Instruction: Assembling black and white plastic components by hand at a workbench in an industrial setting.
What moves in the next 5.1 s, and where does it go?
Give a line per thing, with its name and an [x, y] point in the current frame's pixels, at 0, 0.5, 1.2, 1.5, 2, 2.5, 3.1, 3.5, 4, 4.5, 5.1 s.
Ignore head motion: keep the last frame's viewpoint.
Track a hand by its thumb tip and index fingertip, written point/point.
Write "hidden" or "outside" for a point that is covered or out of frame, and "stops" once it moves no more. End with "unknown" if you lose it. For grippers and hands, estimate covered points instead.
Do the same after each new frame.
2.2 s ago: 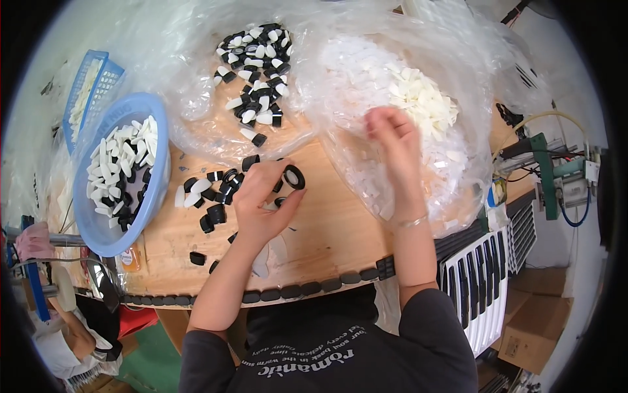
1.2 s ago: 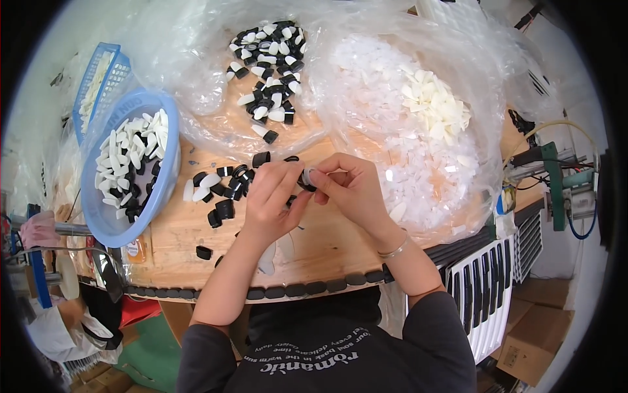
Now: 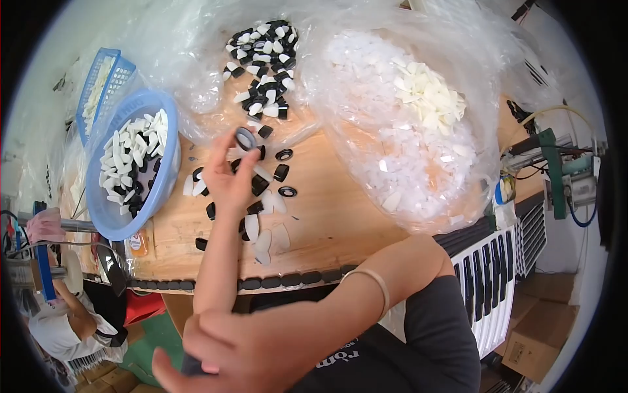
black cap with white tip: [244, 140] [240, 130] [236, 119] stops
black oval plastic cap: [282, 173] [282, 173] [282, 173] [282, 172] [288, 168] [290, 170] [297, 160] [293, 164] [298, 159] [293, 170] [293, 175]
white plastic tip: hidden hidden [287, 169] [317, 150] [307, 157] [304, 167] [313, 157] [308, 164] [297, 160] [299, 168] [297, 173]
left hand: [261, 155]/[246, 126] [253, 139]/[247, 121] [268, 176]/[278, 163] [281, 184]/[284, 164] [285, 181]/[287, 160] [293, 181]/[293, 159] [287, 173]/[285, 158] [283, 172]/[282, 164] [278, 164]/[279, 160] [282, 175]/[282, 171] [283, 180]/[285, 177]
right hand: [218, 385]/[184, 363] [264, 372]/[237, 361] [291, 161]/[290, 154] [319, 151]/[313, 144] [307, 162]/[305, 148] [301, 173]/[297, 162] [300, 168]/[293, 154] [297, 173]/[291, 160] [304, 166]/[317, 141] [297, 179]/[310, 161] [298, 182]/[304, 168]

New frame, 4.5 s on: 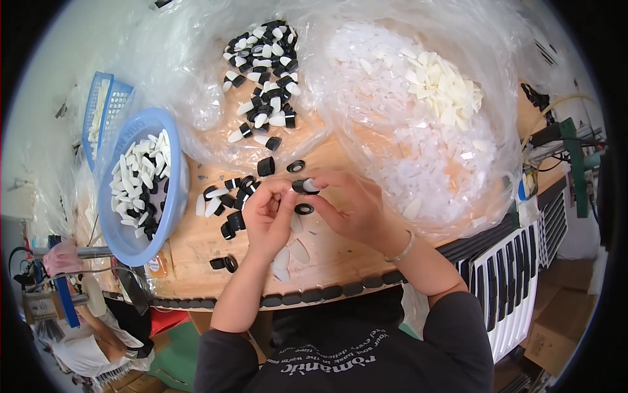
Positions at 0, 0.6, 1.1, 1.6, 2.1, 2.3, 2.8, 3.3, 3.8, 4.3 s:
black oval plastic cap: [303, 187] [304, 192] [307, 191] [303, 195] [307, 200] [307, 195] [302, 199] [309, 185] [274, 189] [284, 190]
white plastic tip: [309, 185] [308, 190] [301, 193] [306, 195] [308, 200] [309, 194] [304, 200] [309, 184] [274, 189] [284, 190]
left hand: [293, 192]/[292, 187] [294, 198]/[296, 194] [300, 198]/[298, 191] [303, 203]/[299, 193] [298, 205]/[300, 197] [300, 203]/[300, 191] [297, 200]/[299, 195] [304, 196]/[296, 175] [281, 199]/[266, 175] [289, 200]/[273, 175]
right hand: [308, 197]/[319, 178] [310, 200]/[314, 186] [311, 202]/[314, 194] [310, 204]/[312, 198] [315, 210]/[314, 202] [312, 210]/[314, 196] [313, 210]/[312, 200] [310, 199]/[314, 188] [375, 124]/[377, 121] [404, 132]/[409, 134]

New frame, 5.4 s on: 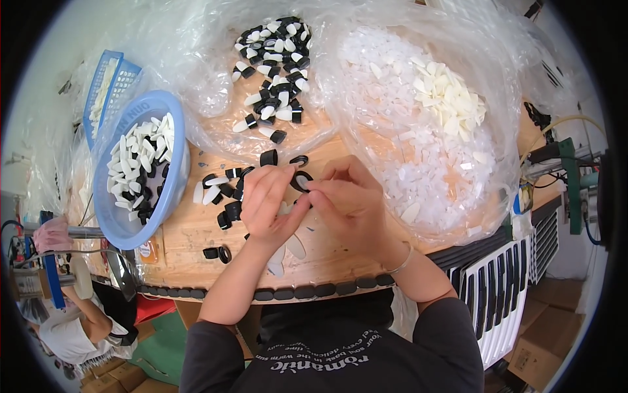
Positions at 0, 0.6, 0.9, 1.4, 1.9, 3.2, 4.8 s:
black oval plastic cap: [301, 182] [308, 194] [303, 181] [293, 174] [310, 190] [320, 162] hidden
black oval plastic cap: [305, 204] [305, 204] [305, 204] [305, 204] [305, 204] [305, 204] [304, 180]
translucent plastic insert: [303, 183] [303, 182] [303, 181] [293, 174] hidden hidden hidden
left hand: [304, 190]/[292, 168] [314, 198]/[309, 177] [302, 187]/[295, 164] [295, 187]/[288, 160] [313, 199]/[307, 178] [281, 170]/[286, 174] [305, 193]/[301, 169]
right hand: [316, 193]/[314, 183] [308, 196]/[299, 184] [319, 176]/[311, 166] [398, 111]/[391, 106] [314, 188]/[316, 184] [318, 166]/[315, 151] [431, 99]/[429, 94]

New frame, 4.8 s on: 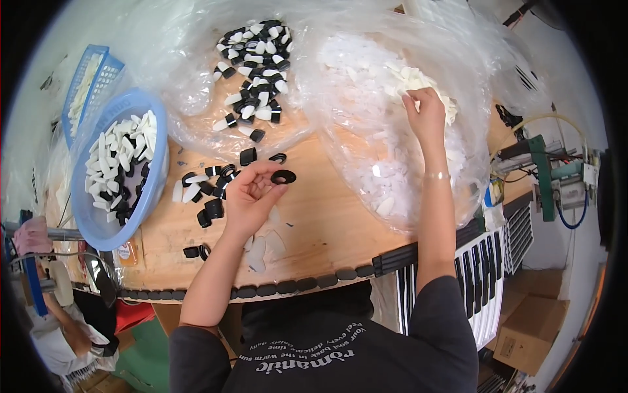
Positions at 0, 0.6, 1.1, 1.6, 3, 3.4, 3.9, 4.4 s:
black oval plastic cap: [284, 178] [286, 183] [287, 181] [299, 148] [294, 166] [291, 167] [293, 177] [290, 180]
white plastic tip: [405, 93] [299, 177] [298, 178] [310, 145] [294, 169] [291, 170] [289, 180] [289, 180]
left hand: [283, 191]/[280, 167] [287, 194]/[285, 170] [289, 186]/[283, 173] [293, 153]/[291, 151] [278, 178]/[278, 176] [277, 179]/[278, 175] [280, 188]/[276, 182] [282, 188]/[278, 166]
right hand: [404, 101]/[402, 96] [301, 183]/[302, 174] [294, 187]/[286, 174] [303, 150]/[296, 147] [292, 178]/[293, 164] [292, 178]/[305, 148] [290, 191]/[307, 168] [286, 191]/[295, 184]

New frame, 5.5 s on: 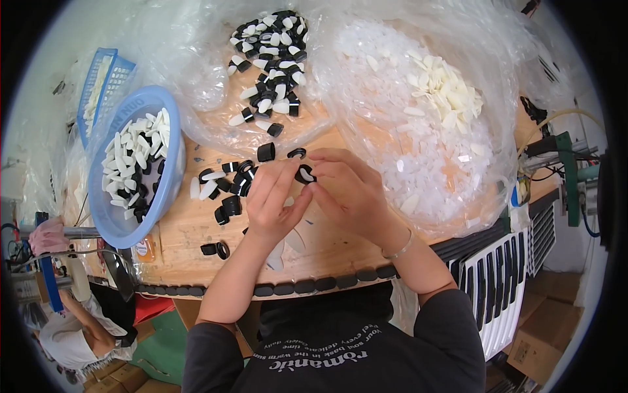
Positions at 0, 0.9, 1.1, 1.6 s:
right hand: [319, 179]/[321, 172] [317, 180]/[314, 168] [317, 180]/[315, 166] [315, 188]/[316, 185]

